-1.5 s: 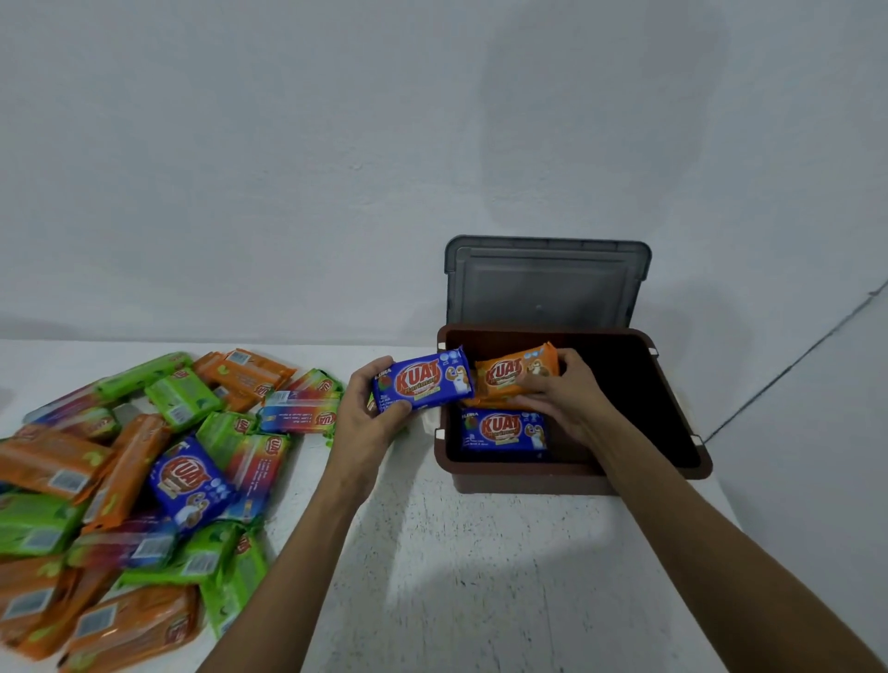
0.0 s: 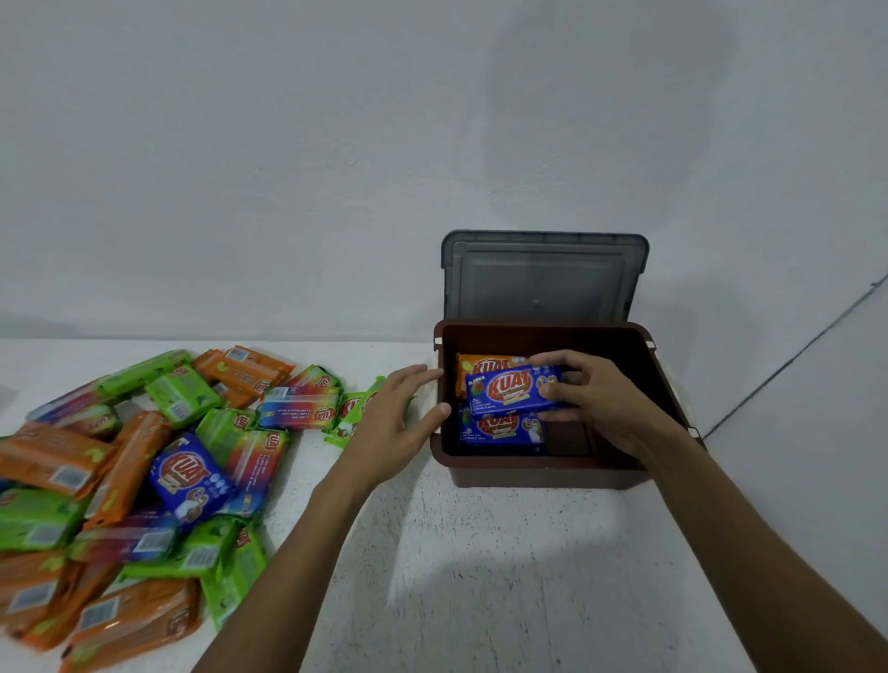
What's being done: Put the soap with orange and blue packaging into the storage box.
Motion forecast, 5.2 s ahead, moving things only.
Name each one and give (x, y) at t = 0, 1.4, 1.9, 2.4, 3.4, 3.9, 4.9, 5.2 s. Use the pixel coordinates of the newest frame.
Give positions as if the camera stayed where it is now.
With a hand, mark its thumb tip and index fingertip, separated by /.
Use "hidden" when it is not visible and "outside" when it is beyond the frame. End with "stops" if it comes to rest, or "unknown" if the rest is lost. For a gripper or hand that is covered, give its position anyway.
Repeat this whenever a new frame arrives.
blue Kuat soap bar: (511, 389) (501, 420) stops
blue Kuat soap bar: (190, 477) (190, 477) (173, 466) (174, 465) (193, 443) (274, 404) (437, 352) (458, 352)
orange Kuat soap bar: (253, 366) (253, 366) (240, 367) (252, 363) (360, 328) (438, 344) (498, 364) (507, 366)
left hand: (447, 401)/(440, 366) (225, 462)/(220, 440) (207, 468)/(206, 455) (213, 468)/(203, 453) (244, 446)/(210, 419) (290, 383)/(259, 360) (405, 345)/(405, 344) (426, 344)/(423, 343)
right hand: (538, 387)/(530, 362) (319, 352)/(315, 336) (238, 388)/(252, 360) (256, 372)/(253, 344) (368, 294)/(349, 321) (453, 311)/(411, 327) (510, 358)/(519, 351) (521, 347)/(526, 341)

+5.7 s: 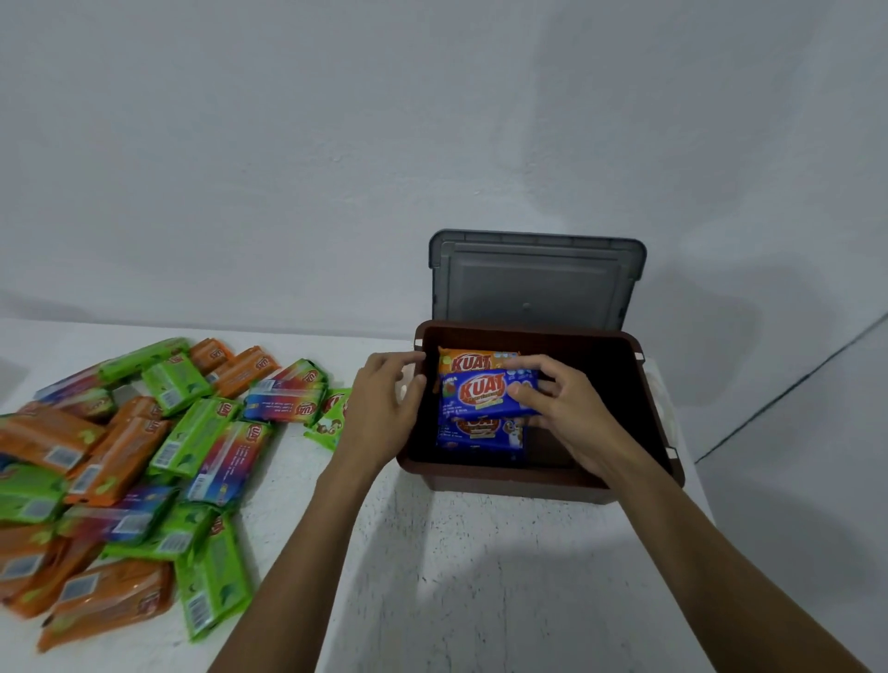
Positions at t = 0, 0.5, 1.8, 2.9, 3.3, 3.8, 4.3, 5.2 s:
blue Kuat soap bar: (488, 393) (486, 415) stops
orange Kuat soap bar: (243, 370) (243, 370) (243, 370) (235, 359) (257, 324) (373, 314) (534, 339) (555, 400)
orange Kuat soap bar: (118, 459) (118, 459) (131, 434) (136, 417) (135, 394) (270, 358) (428, 350) (446, 358)
left hand: (421, 370)/(419, 351) (417, 385)/(416, 362) (142, 447)/(134, 424) (155, 434)/(120, 392) (119, 389)/(82, 337) (245, 365)/(224, 343) (408, 349)/(405, 317) (428, 354)/(425, 326)
right hand: (508, 383)/(506, 362) (501, 412)/(506, 389) (236, 365)/(232, 349) (228, 369)/(242, 340) (249, 293)/(260, 319) (365, 326)/(365, 307) (532, 333)/(544, 278) (569, 402)/(567, 380)

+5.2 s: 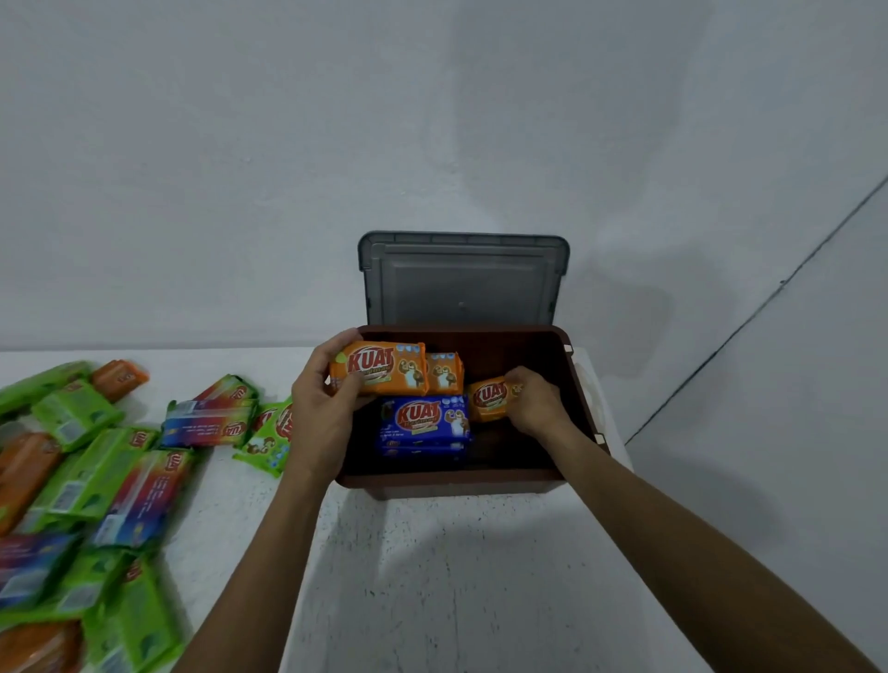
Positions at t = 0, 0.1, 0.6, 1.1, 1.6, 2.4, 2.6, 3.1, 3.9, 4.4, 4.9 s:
orange Kuat soap bar: (379, 366) (378, 366) (379, 368) (379, 367) (380, 366) (489, 351) (511, 393) (500, 437) (504, 444) stops
orange Kuat soap bar: (22, 476) (22, 476) (22, 476) (22, 476) (22, 476) (22, 476) (22, 476) (22, 476) (22, 476) (22, 476) (47, 457)
left hand: (360, 364)/(356, 334) (361, 363)/(356, 333) (361, 365)/(356, 333) (360, 364)/(354, 332) (359, 363)/(356, 333) (412, 347)/(411, 313) (384, 363)/(381, 332) (385, 384)/(384, 353) (347, 399)/(354, 376) (82, 466)/(88, 441) (17, 463)/(13, 452)
right hand: (507, 398)/(505, 376) (505, 400)/(507, 378) (471, 375)/(478, 409) (430, 375)/(428, 409) (441, 378)/(449, 414) (511, 349)/(503, 325) (527, 381)/(516, 358) (517, 431)/(507, 407) (462, 349)/(448, 340) (179, 382)/(162, 371) (110, 382)/(91, 364)

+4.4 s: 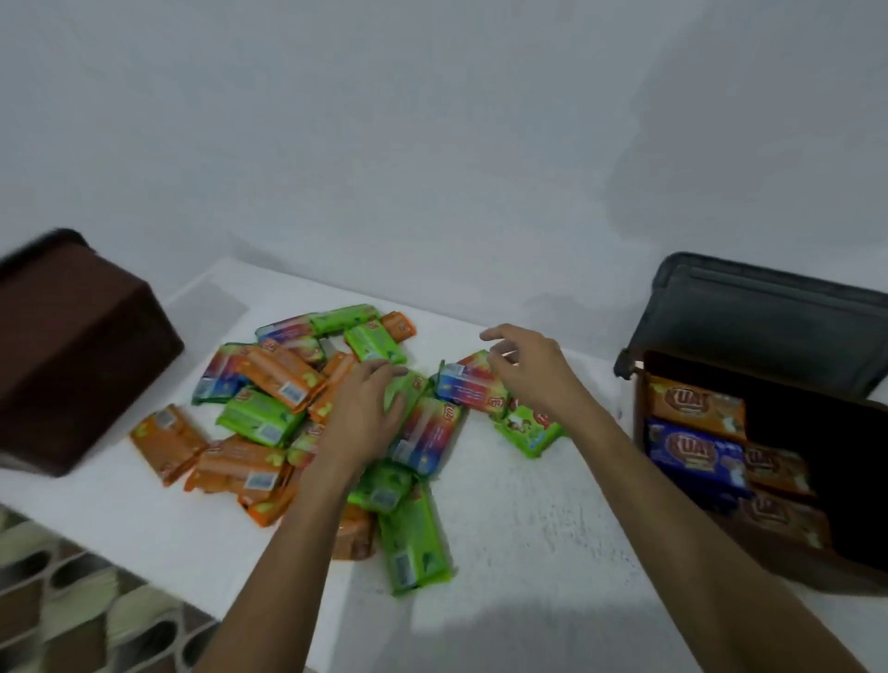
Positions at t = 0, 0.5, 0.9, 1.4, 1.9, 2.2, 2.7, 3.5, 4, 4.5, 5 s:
orange Kuat soap bar: (395, 326) (390, 325) (394, 327) (409, 317) (453, 340) (539, 324) (661, 361) (802, 449) (773, 456) stops
orange Kuat soap bar: (333, 384) (346, 375) (350, 369) (351, 365) (367, 352) (416, 352) (530, 355) (666, 380) (661, 385) (737, 392) (816, 449)
left hand: (400, 394)/(401, 375) (345, 374)/(334, 365) (361, 376)/(329, 354) (358, 377)/(331, 348) (353, 349)/(343, 297) (397, 357)/(396, 328) (509, 367)/(505, 337) (657, 389)/(662, 352) (660, 391)/(658, 357) (723, 403)/(728, 357) (700, 412)/(698, 369)
right hand: (495, 350)/(479, 336) (398, 330)/(384, 311) (391, 342)/(382, 315) (414, 338)/(407, 302) (480, 327)/(452, 293) (544, 291)/(520, 310) (703, 341)/(655, 336) (833, 443)/(816, 419) (797, 470)/(787, 432) (831, 413)/(815, 373) (872, 457)/(857, 419)

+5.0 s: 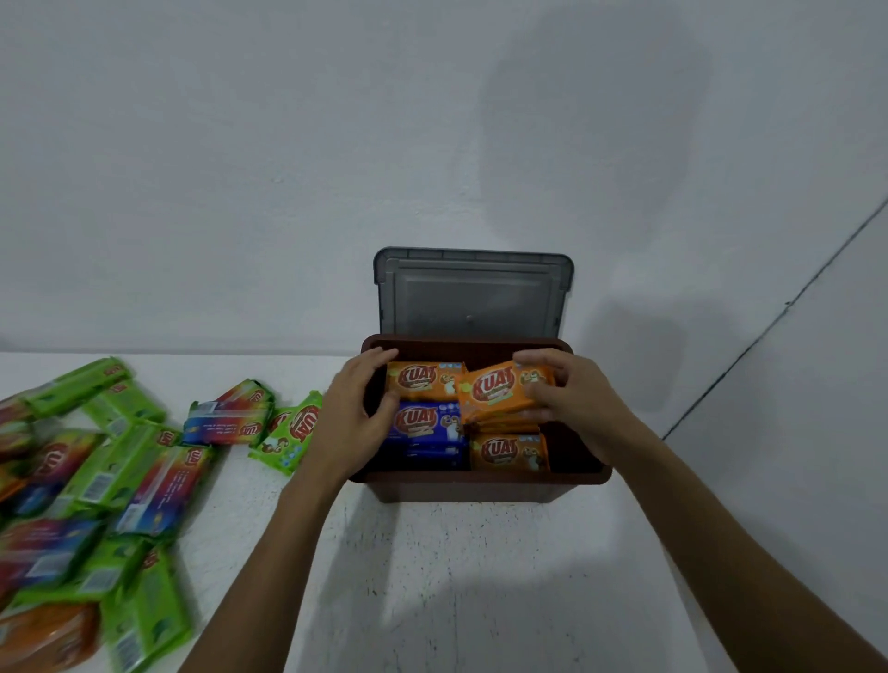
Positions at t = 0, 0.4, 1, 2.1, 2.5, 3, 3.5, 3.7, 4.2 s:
orange Kuat soap bar: (505, 390) (507, 434) (510, 447) stops
orange Kuat soap bar: outside outside outside outside (2, 472) (26, 458) (98, 409) (159, 384) (365, 351)
orange Kuat soap bar: outside outside outside outside outside outside outside outside (208, 394)
left hand: (395, 386)/(392, 348) (391, 405)/(392, 370) (390, 405)/(394, 379) outside outside outside outside outside (208, 379)/(204, 349)
right hand: (522, 386)/(512, 358) (525, 436)/(511, 408) (531, 407)/(524, 393) outside outside outside (39, 405)/(42, 394) (115, 392)/(109, 363) (366, 339)/(355, 331)

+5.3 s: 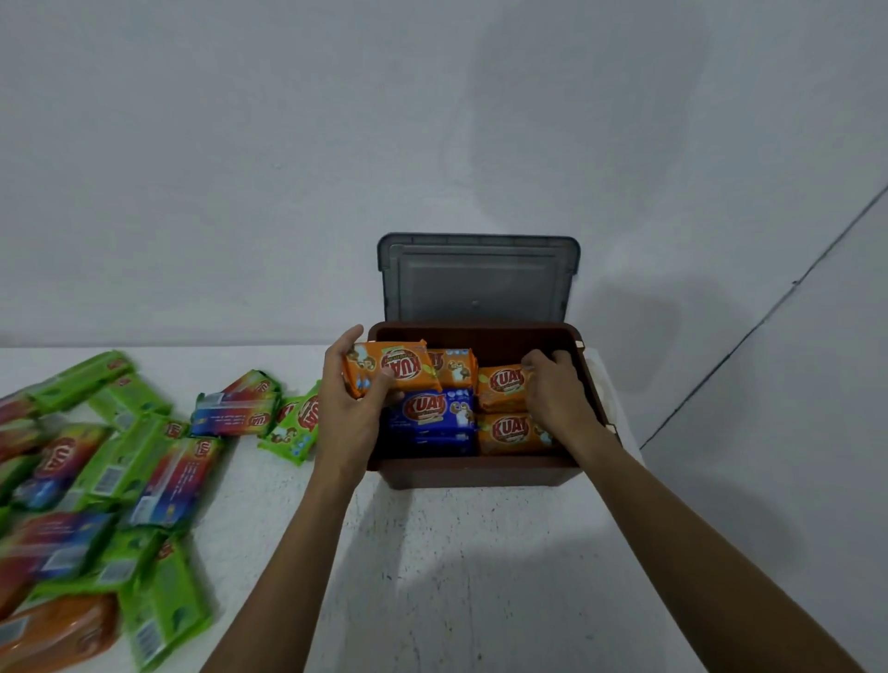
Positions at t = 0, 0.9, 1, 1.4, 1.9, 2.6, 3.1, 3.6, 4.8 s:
orange Kuat soap bar: (391, 368) (467, 370) (492, 367) (528, 387) (513, 424) stops
orange Kuat soap bar: (55, 633) (55, 633) (55, 633) (55, 633) (55, 633) (55, 633) (55, 633) (26, 649) (210, 469)
orange Kuat soap bar: outside outside outside outside outside outside outside outside (4, 577)
left hand: (384, 362)/(359, 326) (410, 341)/(403, 315) (395, 349)/(393, 326) (398, 383)/(397, 362) (394, 387)/(392, 370) (278, 456)/(288, 430) outside outside (33, 614)/(2, 498)
right hand: (531, 374)/(525, 359) (469, 382)/(464, 350) (485, 371)/(486, 340) (531, 366)/(531, 338) (533, 403)/(531, 390) (378, 369)/(374, 366) (8, 593)/(4, 562) outside (192, 472)/(186, 437)

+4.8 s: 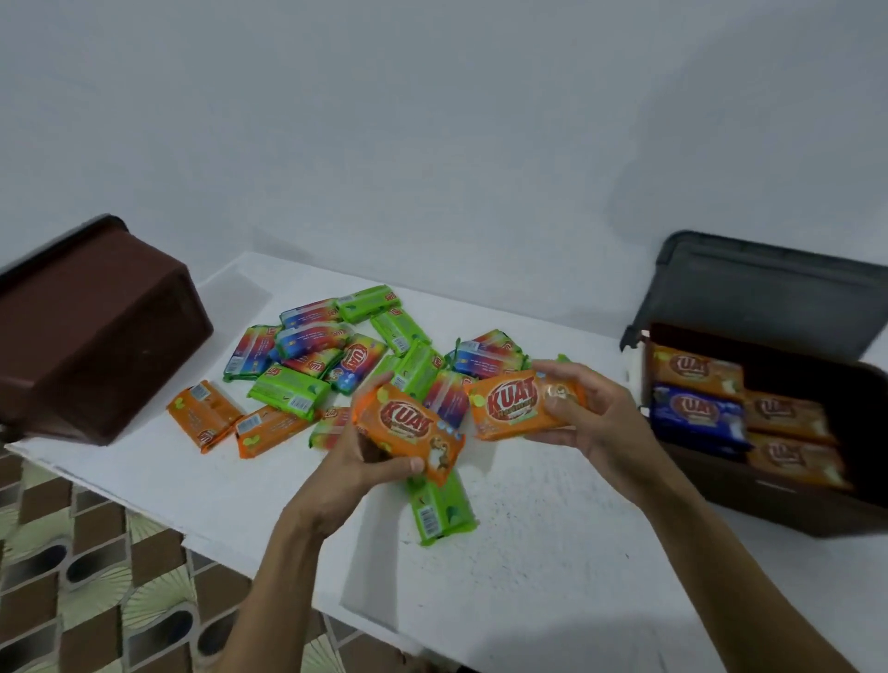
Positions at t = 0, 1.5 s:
orange Kuat soap bar: (526, 402) (790, 411)
orange Kuat soap bar: (408, 432) (731, 366)
left hand: (427, 466)/(394, 374) (736, 369)/(707, 319)
right hand: (546, 400)/(533, 369) (854, 398)/(839, 376)

